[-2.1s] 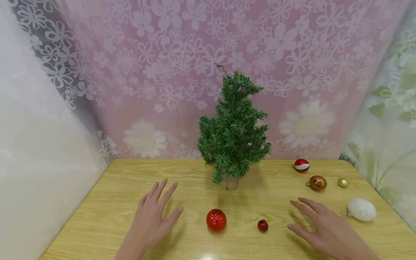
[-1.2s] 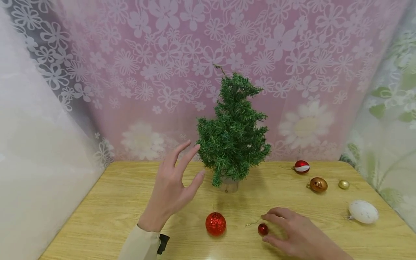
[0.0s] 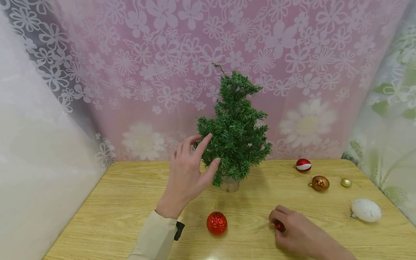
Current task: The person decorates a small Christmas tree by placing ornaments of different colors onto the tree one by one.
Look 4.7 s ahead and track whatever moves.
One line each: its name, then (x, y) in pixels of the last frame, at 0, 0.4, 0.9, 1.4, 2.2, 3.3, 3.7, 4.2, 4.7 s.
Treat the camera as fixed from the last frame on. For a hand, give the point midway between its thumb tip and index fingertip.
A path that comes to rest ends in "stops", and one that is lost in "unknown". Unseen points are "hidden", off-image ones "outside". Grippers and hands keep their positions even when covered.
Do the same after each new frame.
small shiny red ball ornament: (279, 225) (281, 218) (283, 211) (286, 206) (291, 197) (295, 194) (291, 187) (278, 181) (269, 189)
left hand: (220, 147) (218, 147) (217, 148) (217, 148) (217, 149) (217, 150) (219, 149) (235, 173) (255, 192)
right hand: (277, 228) (278, 221) (282, 215) (286, 210) (291, 203) (296, 201) (292, 192) (281, 187) (270, 196)

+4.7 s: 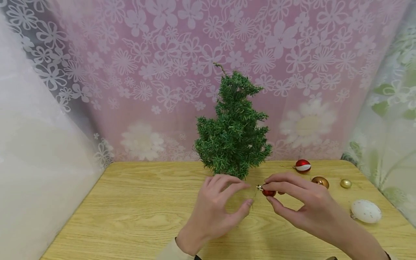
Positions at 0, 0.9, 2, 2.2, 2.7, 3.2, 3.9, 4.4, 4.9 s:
small shiny red ball ornament: (269, 191) (270, 198) (268, 202) (252, 204) (260, 204) (257, 189) (251, 162) (248, 151) (243, 156)
left hand: (255, 193) (248, 192) (248, 191) (248, 192) (247, 187) (242, 173) (238, 150) (237, 133) (239, 135)
right hand: (270, 197) (268, 201) (263, 200) (263, 197) (264, 193) (268, 178) (264, 150) (260, 135) (255, 141)

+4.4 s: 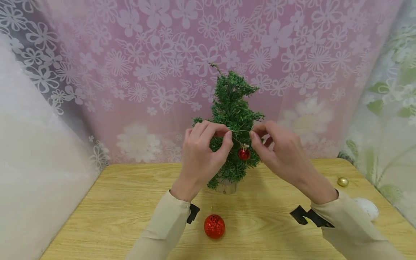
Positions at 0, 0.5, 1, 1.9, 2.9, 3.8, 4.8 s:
small shiny red ball ornament: (244, 154) (239, 158) (239, 162) (201, 158) stops
large textured red ball ornament: (214, 226) (214, 226) (214, 226) (214, 226) (213, 226) (231, 225) (267, 216)
left hand: (233, 134) (235, 136) (233, 135) (205, 131) (211, 132) (220, 142) (217, 134)
right hand: (257, 135) (252, 142) (247, 145) (245, 202) (217, 236) (231, 230) (266, 220)

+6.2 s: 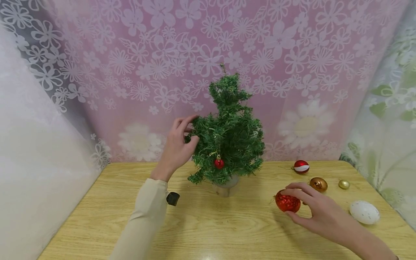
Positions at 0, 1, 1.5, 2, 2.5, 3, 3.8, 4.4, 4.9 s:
large textured red ball ornament: (287, 201) (294, 198) (294, 194) (287, 197) (278, 203) (269, 209) (272, 209) (273, 206) (273, 211)
left hand: (201, 126) (193, 132) (193, 163) (217, 187) (238, 201) (250, 205) (246, 207) (243, 203) (243, 201)
right hand: (287, 204) (294, 202) (297, 200) (291, 204) (282, 210) (276, 214) (274, 214) (274, 213) (266, 211)

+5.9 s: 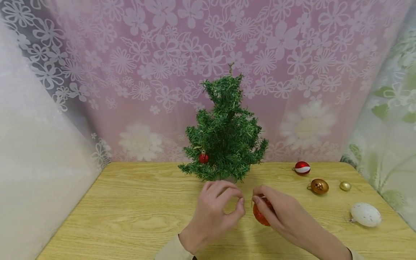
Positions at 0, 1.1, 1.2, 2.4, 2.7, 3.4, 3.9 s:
large textured red ball ornament: (263, 212) (253, 183) (253, 179) (250, 181) (175, 163) stops
left hand: (246, 197) (246, 162) (247, 157) (251, 148) (253, 148) (242, 151) (228, 154)
right hand: (256, 200) (261, 162) (260, 157) (257, 161) (270, 167) (302, 176) (322, 177)

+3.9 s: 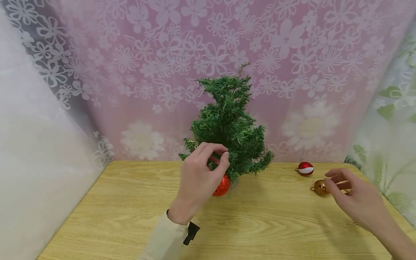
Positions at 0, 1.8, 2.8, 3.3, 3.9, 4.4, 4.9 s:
white ball ornament: hidden hidden (355, 216) (350, 215) (336, 210) (333, 204) (331, 202)
left hand: (231, 154) (193, 150) (196, 152) (195, 152) (196, 152) (197, 154) (201, 159)

